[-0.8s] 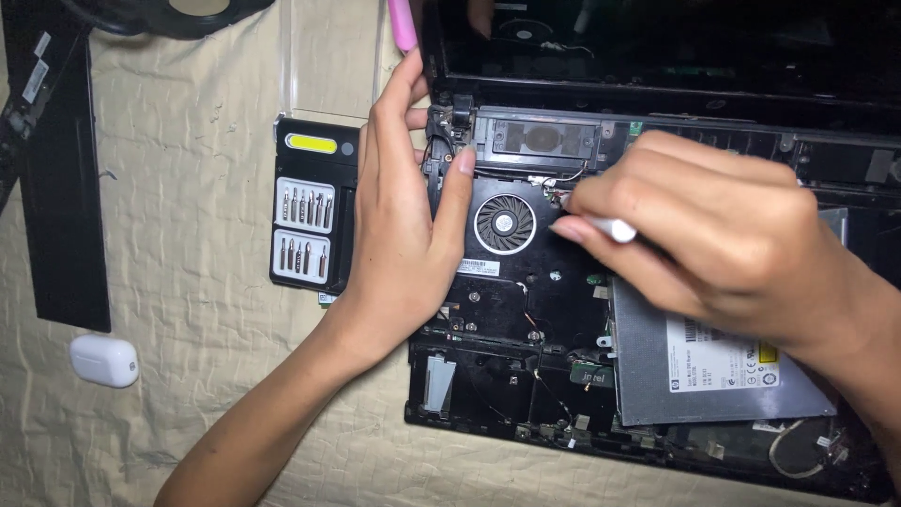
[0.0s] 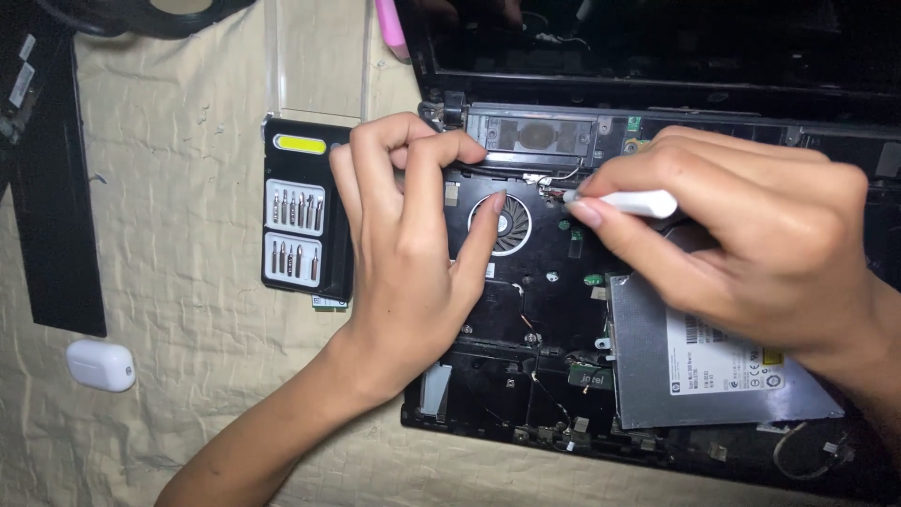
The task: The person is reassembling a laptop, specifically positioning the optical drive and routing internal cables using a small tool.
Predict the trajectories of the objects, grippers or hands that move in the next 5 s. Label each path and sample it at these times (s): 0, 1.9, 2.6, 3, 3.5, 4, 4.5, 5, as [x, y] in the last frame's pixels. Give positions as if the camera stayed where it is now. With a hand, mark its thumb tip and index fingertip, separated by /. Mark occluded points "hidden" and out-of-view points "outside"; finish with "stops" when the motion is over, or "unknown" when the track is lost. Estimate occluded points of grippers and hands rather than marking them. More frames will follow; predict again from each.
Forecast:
white precision screwdriver: [619, 203] [606, 219] [651, 203] [657, 203] [594, 160] [630, 147] [611, 172] [600, 182]
left hand: [492, 187]/[474, 152] [572, 242]/[496, 176] [572, 236]/[496, 179] [572, 236]/[495, 177] [557, 235]/[490, 195] [561, 237]/[491, 190] stops
right hand: [572, 200]/[595, 197] [558, 229]/[577, 213] [620, 196]/[617, 182] [629, 191]/[631, 181] [549, 181]/[564, 180] [594, 153]/[595, 155] [568, 183]/[575, 176] [559, 191]/[569, 189]

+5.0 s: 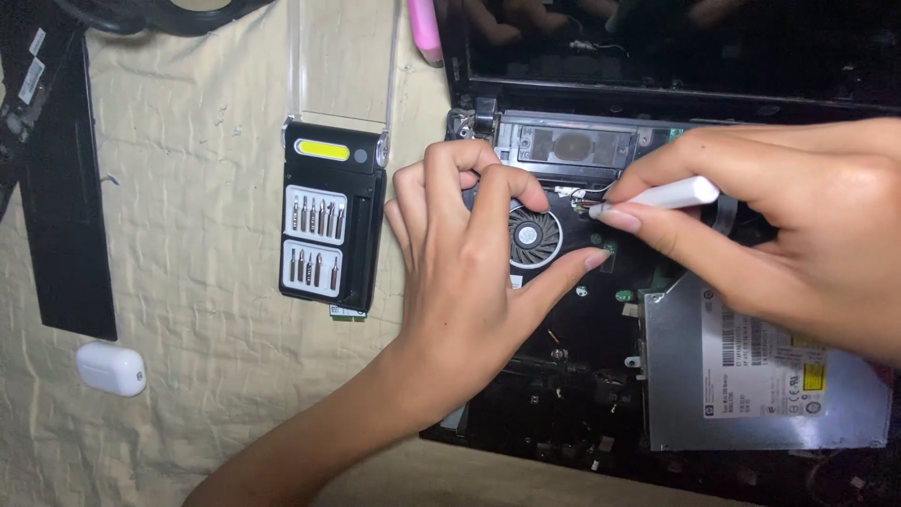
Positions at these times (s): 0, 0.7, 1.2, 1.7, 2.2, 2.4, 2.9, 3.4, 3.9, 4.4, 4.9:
white precision screwdriver: [655, 199] [650, 200] [645, 211] [636, 220] hidden hidden hidden hidden [659, 207] [629, 208] [663, 224]
left hand: [602, 250]/[534, 200] [606, 250]/[534, 200] [608, 250]/[538, 201] [607, 251]/[536, 201] [604, 246]/[536, 200] [603, 246]/[536, 200] [603, 247]/[540, 202] [606, 261]/[537, 197] [611, 259]/[516, 173] [612, 250]/[517, 187] [604, 232]/[595, 212]
right hand: [609, 207]/[618, 205] [601, 204]/[624, 212] [602, 219]/[624, 211] [607, 219]/[628, 213] [589, 196]/[653, 218] [590, 194]/[639, 210] [599, 199]/[636, 213] [603, 208]/[625, 205] [626, 204]/[639, 206] [618, 199]/[629, 195] [621, 212]/[629, 205]

